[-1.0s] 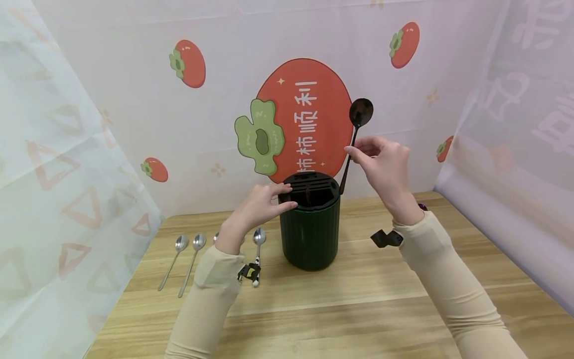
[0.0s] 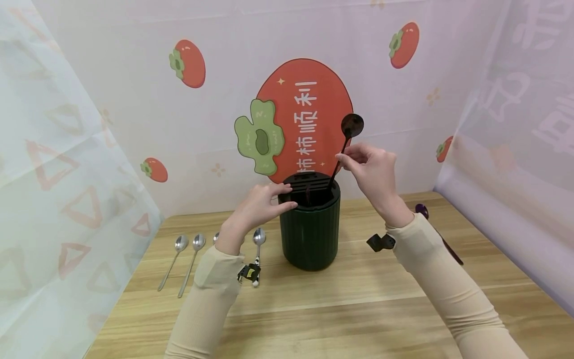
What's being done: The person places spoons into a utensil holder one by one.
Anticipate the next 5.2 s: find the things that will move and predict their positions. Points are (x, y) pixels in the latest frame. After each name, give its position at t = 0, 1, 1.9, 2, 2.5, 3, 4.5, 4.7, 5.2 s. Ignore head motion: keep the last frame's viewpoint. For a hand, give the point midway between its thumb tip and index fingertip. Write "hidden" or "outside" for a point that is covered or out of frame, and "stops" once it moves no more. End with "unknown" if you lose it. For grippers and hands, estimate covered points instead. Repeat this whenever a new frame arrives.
black long-handled spoon: (340, 161) (334, 168) (331, 175) (331, 176) (328, 179) (327, 180) hidden hidden hidden
right hand: (341, 156) (334, 163) (330, 174) (330, 175) (328, 176) (327, 178) (338, 176) (344, 176) (362, 181)

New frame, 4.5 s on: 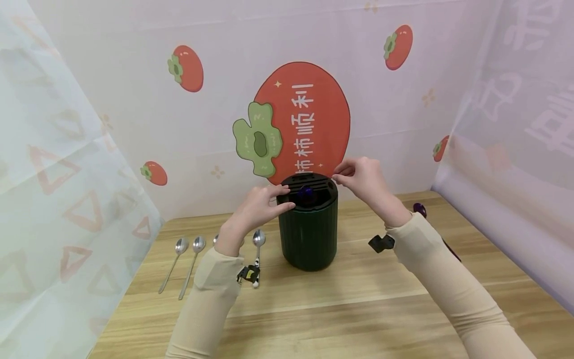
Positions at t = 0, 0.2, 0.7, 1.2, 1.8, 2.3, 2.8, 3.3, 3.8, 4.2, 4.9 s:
right hand: (334, 176) (341, 176) (358, 181) (373, 190) (391, 201) (400, 209) (406, 217) (410, 224) (412, 228) (418, 236) (415, 237)

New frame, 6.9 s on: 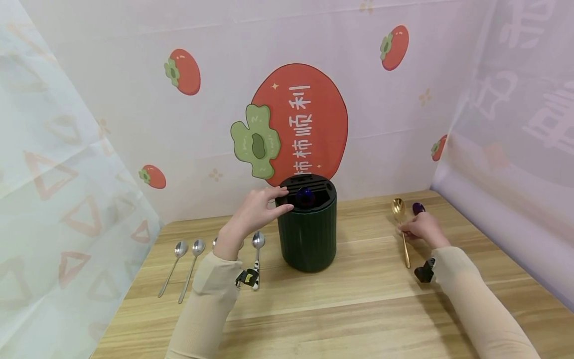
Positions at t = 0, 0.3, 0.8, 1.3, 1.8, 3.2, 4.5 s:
gold long-handled spoon: (403, 232) (401, 229) (396, 223) (389, 217) (383, 210) (369, 196) (355, 180)
right hand: (404, 233) (402, 229) (395, 222) (389, 214) (383, 209) (369, 196) (354, 181)

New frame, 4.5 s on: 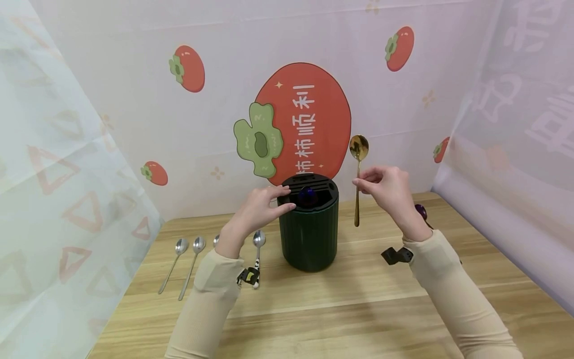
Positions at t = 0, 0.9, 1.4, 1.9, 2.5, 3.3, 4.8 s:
gold long-handled spoon: (358, 181) (351, 169) (346, 161) (343, 155) (340, 154) (335, 163) (329, 176)
right hand: (357, 181) (351, 170) (345, 165) (343, 158) (338, 156) (334, 163) (329, 173)

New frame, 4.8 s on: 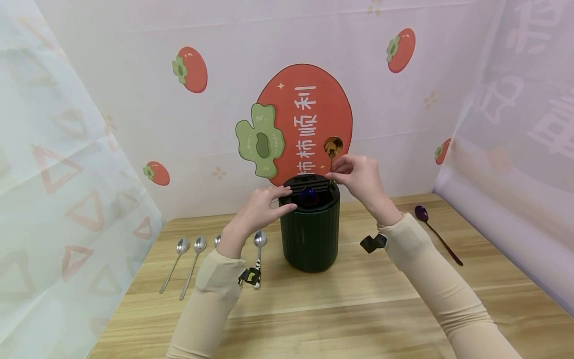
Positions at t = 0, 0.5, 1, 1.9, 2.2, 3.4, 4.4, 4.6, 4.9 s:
right hand: (330, 174) (329, 179) (327, 182) (353, 180) (367, 183) (426, 214) (438, 232) stops

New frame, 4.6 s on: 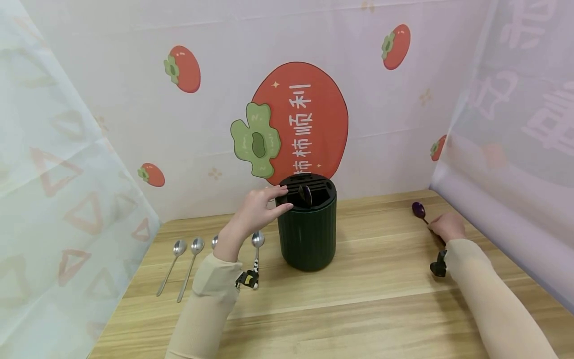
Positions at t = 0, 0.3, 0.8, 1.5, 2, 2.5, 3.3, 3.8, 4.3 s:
purple long-handled spoon: (436, 233) (434, 234) (433, 235) (431, 233) (429, 233) (423, 227) (413, 221) (408, 214) (401, 207)
right hand: (435, 228) (437, 230) (438, 231) (433, 233) (431, 233) (424, 228) (414, 218) (408, 210) (402, 203)

